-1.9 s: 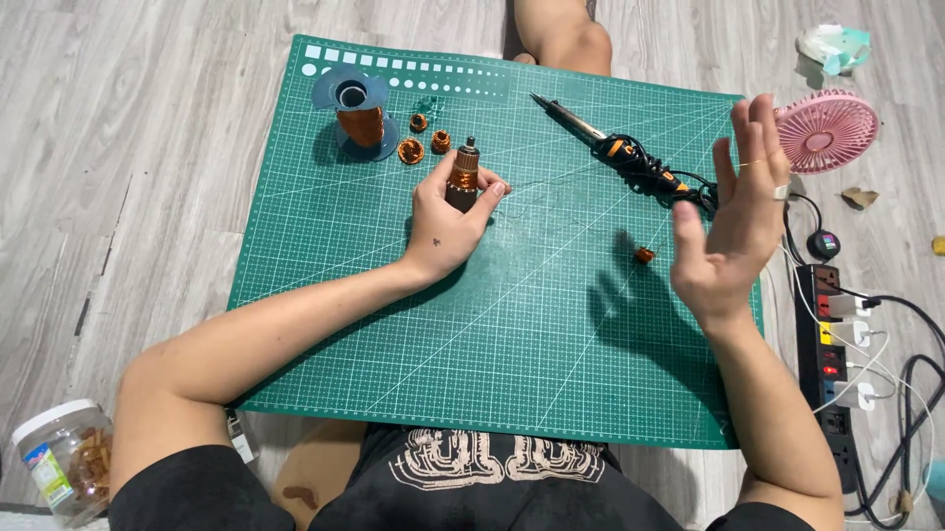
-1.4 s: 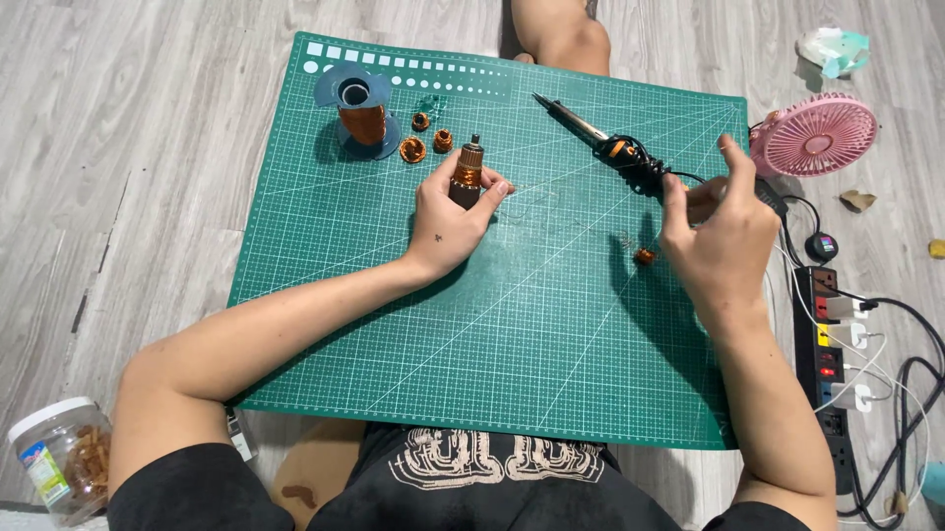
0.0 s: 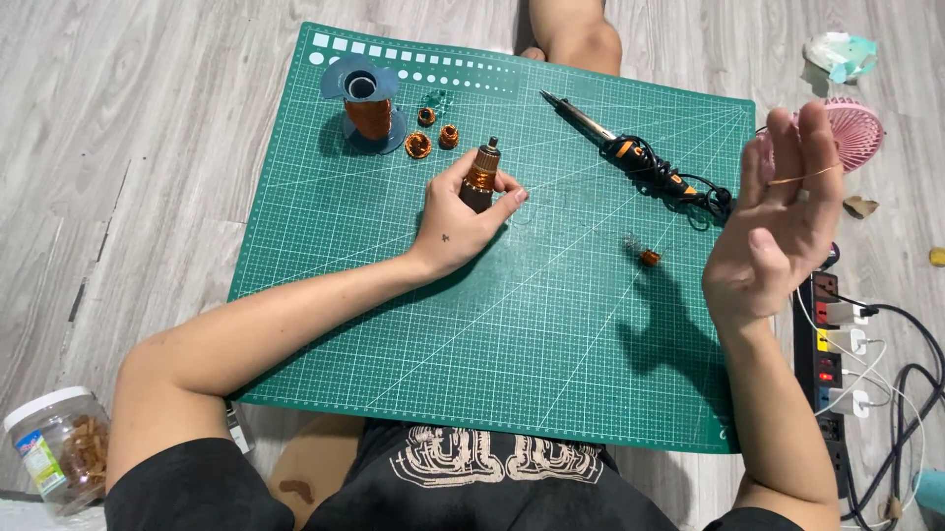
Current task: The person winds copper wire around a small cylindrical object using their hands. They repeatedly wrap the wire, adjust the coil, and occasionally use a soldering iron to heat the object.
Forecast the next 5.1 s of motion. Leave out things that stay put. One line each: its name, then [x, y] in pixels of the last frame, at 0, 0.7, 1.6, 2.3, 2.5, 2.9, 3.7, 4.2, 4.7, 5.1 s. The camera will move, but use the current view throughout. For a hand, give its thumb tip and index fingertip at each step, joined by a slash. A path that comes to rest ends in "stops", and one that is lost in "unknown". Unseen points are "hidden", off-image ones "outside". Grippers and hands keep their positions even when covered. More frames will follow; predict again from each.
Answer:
black and copper cylindrical tool: [480, 178] [493, 193] [503, 210] [513, 226] [510, 212] [514, 209] [488, 192] [453, 161] [78, 22] [241, 146]
thin copper wire strand: [650, 180] [630, 187] [629, 190] [574, 220] [573, 228] [569, 238] [603, 193] [653, 179] hidden hidden
left hand: [520, 196]/[512, 192] [526, 223]/[515, 200] [525, 231]/[526, 216] [550, 236]/[529, 228] [553, 243]/[526, 217] [547, 242]/[527, 217] [533, 195]/[513, 199] [492, 150]/[476, 165] outside/[115, 9] [302, 154]/[276, 160]
right hand: [756, 223]/[830, 127] [716, 198]/[792, 125] [721, 187]/[788, 128] [592, 242]/[644, 164] [626, 224]/[714, 154] [585, 248]/[582, 234] [654, 200]/[646, 198] [691, 194]/[692, 182] [652, 262]/[651, 255] [660, 212]/[675, 184]

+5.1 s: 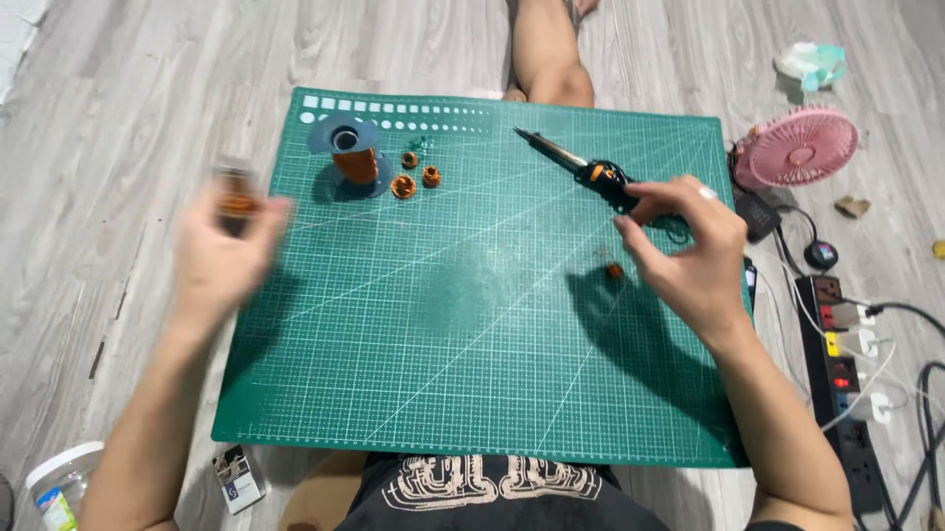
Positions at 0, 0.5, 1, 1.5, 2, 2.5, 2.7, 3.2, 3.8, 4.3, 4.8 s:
black and copper cylindrical tool: [235, 202] [494, 242] [491, 229] [519, 253] [529, 268] [537, 277] [528, 266] [520, 255] [528, 264] stops
thin copper wire strand: hidden hidden [529, 261] [553, 245] [550, 244] [548, 249] [550, 243] [538, 249] [549, 242] stops
left hand: [290, 203]/[267, 211] [528, 253]/[502, 248] [506, 233]/[511, 227] [527, 265]/[524, 241] [522, 277]/[543, 248] [528, 285]/[545, 261] [525, 277]/[534, 247] [522, 264]/[530, 236] [524, 274]/[535, 246] stops
right hand: [620, 218]/[627, 191] [533, 280]/[532, 226] [547, 274]/[526, 267] [560, 246]/[535, 241] [571, 238]/[543, 237] [562, 238]/[545, 246] [558, 245]/[545, 237] [548, 246]/[540, 250] [560, 233]/[557, 234] [563, 239]/[556, 246] [560, 242]/[557, 239]

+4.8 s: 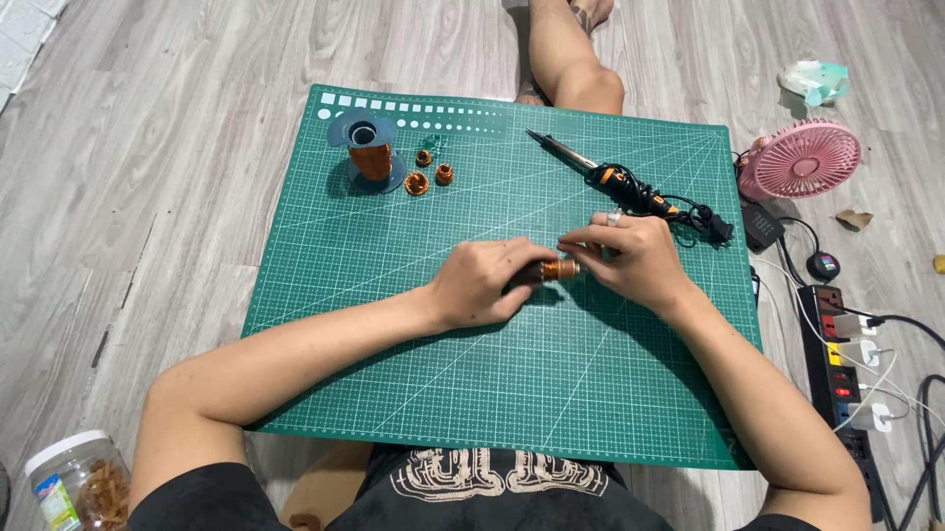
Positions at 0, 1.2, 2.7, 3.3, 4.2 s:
black and copper cylindrical tool: [540, 271] [532, 250] [482, 195] [388, 130] [375, 99]
thin copper wire strand: [561, 251] [567, 241] [579, 245] [568, 229] hidden
left hand: [532, 279]/[552, 254] [533, 261]/[544, 231] [497, 202]/[491, 177] [410, 130]/[392, 107] [390, 116]/[387, 68]
right hand: [571, 247]/[568, 244] [573, 244]/[571, 245] [584, 247]/[569, 194] [580, 235]/[577, 235] [609, 247]/[572, 205]

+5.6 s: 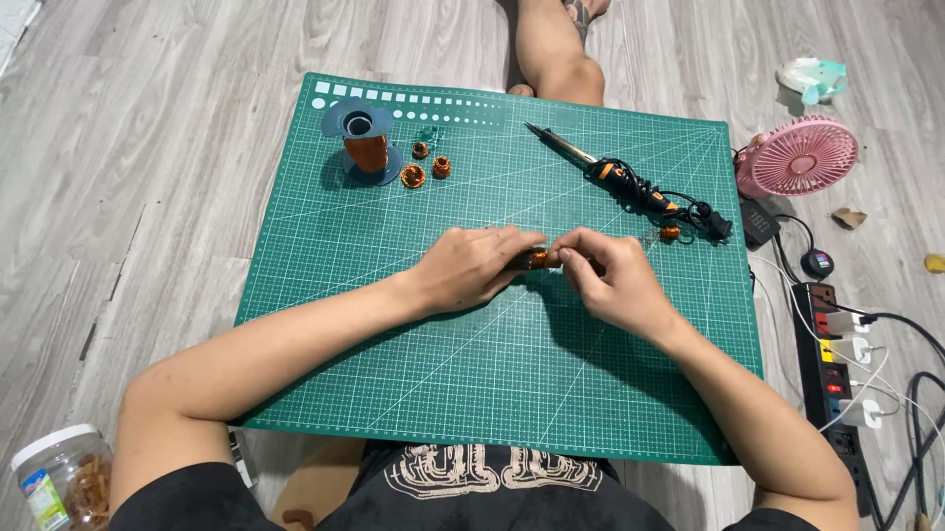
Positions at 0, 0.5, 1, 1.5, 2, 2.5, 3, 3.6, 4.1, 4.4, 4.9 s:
black and copper cylindrical tool: [534, 258] [544, 277] [526, 249] [527, 256] [543, 289] [520, 241] [539, 281] [525, 247] [519, 239] [519, 243] [544, 275]
thin copper wire strand: [552, 252] [553, 256] [554, 247] [539, 256] [551, 263] [538, 254] [553, 256] [553, 246] [543, 254] [535, 262] [558, 242]
left hand: [520, 266]/[538, 239] [527, 273]/[551, 260] [518, 262]/[529, 232] [513, 260]/[530, 238] [524, 285]/[548, 271] [514, 255]/[528, 224] [524, 282]/[542, 262] [515, 254]/[531, 230] [518, 251]/[527, 223] [509, 257]/[525, 225] [518, 274]/[550, 253]
right hand: [565, 254]/[550, 261] [570, 251]/[560, 252] [566, 254]/[559, 250] [549, 262]/[540, 262] [566, 247]/[555, 249] [553, 258]/[550, 262] [567, 242]/[564, 245] [566, 248]/[559, 242] [556, 259]/[550, 259] [549, 262]/[542, 270] [562, 234]/[561, 231]

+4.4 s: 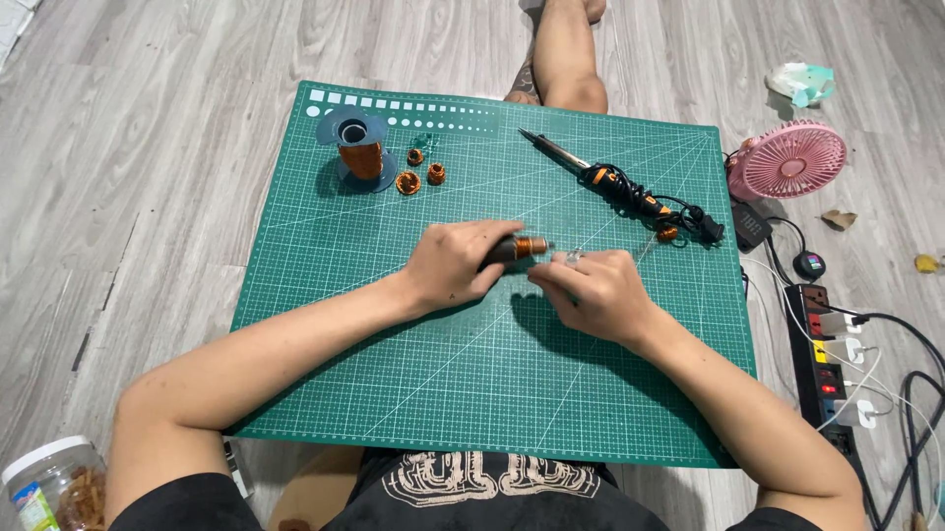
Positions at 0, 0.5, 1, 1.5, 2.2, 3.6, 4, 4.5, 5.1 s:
black and copper cylindrical tool: [514, 248] [539, 278] [532, 239] [539, 277] [528, 263] [501, 212] [466, 186] [463, 177] [531, 251]
thin copper wire strand: [530, 265] [552, 246] [535, 257] [551, 251] [541, 264] [530, 267] [532, 228] [503, 297] [543, 260]
left hand: [505, 261]/[520, 230] [514, 278]/[545, 257] [520, 257]/[538, 223] [524, 284]/[550, 254] [522, 271]/[540, 242] [508, 227]/[508, 190] [477, 195]/[474, 165] [472, 185]/[470, 163] [520, 260]/[536, 238]
right hand: [544, 266]/[537, 273] [556, 238]/[555, 235] [550, 262]/[543, 264] [556, 245]/[555, 242] [558, 263]/[555, 270] [541, 274]/[537, 277] [563, 245]/[537, 234] [554, 305]/[514, 310] [600, 263]/[571, 282]

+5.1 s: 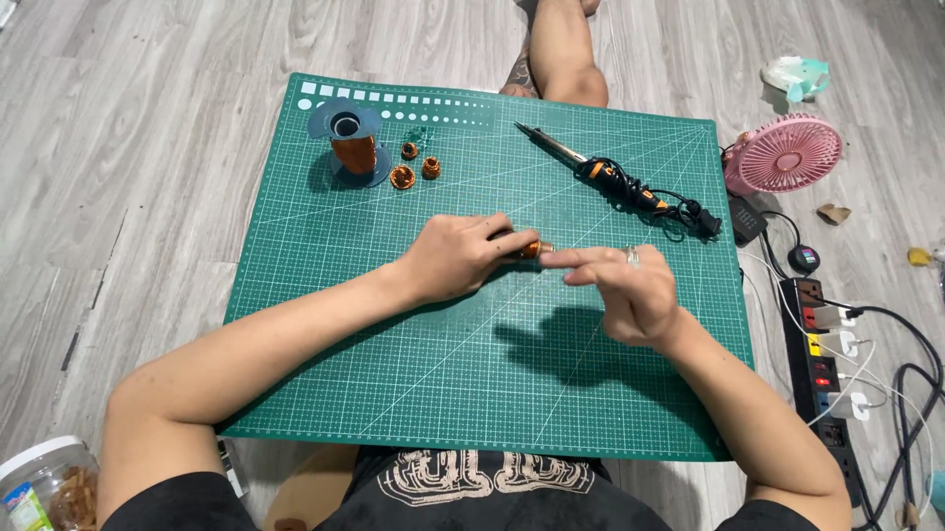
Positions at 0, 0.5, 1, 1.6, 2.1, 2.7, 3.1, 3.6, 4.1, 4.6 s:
black and copper cylindrical tool: [529, 249] [540, 292] [539, 301] [540, 289] [512, 237] [496, 210] [501, 212] [523, 273] [539, 284] [522, 248]
thin copper wire strand: [542, 258] [560, 227] [551, 239] [549, 243] [547, 236] [518, 255] [519, 258] [531, 268] [564, 251] [560, 235]
left hand: [518, 258]/[534, 236] [524, 281]/[544, 274] [523, 284]/[552, 280] [520, 281]/[546, 267] [512, 249]/[516, 215] [506, 223]/[505, 190] [509, 225]/[509, 192] [523, 279]/[532, 248] [518, 280]/[546, 265] [519, 260]/[527, 224]
right hand: [599, 262]/[570, 281] [609, 205]/[587, 222] [589, 214]/[567, 226] [583, 227]/[558, 237] [572, 234]/[543, 234] [541, 264]/[525, 273] [541, 266]/[524, 280] [555, 260]/[529, 269] [582, 221]/[561, 228] [576, 230]/[547, 213]

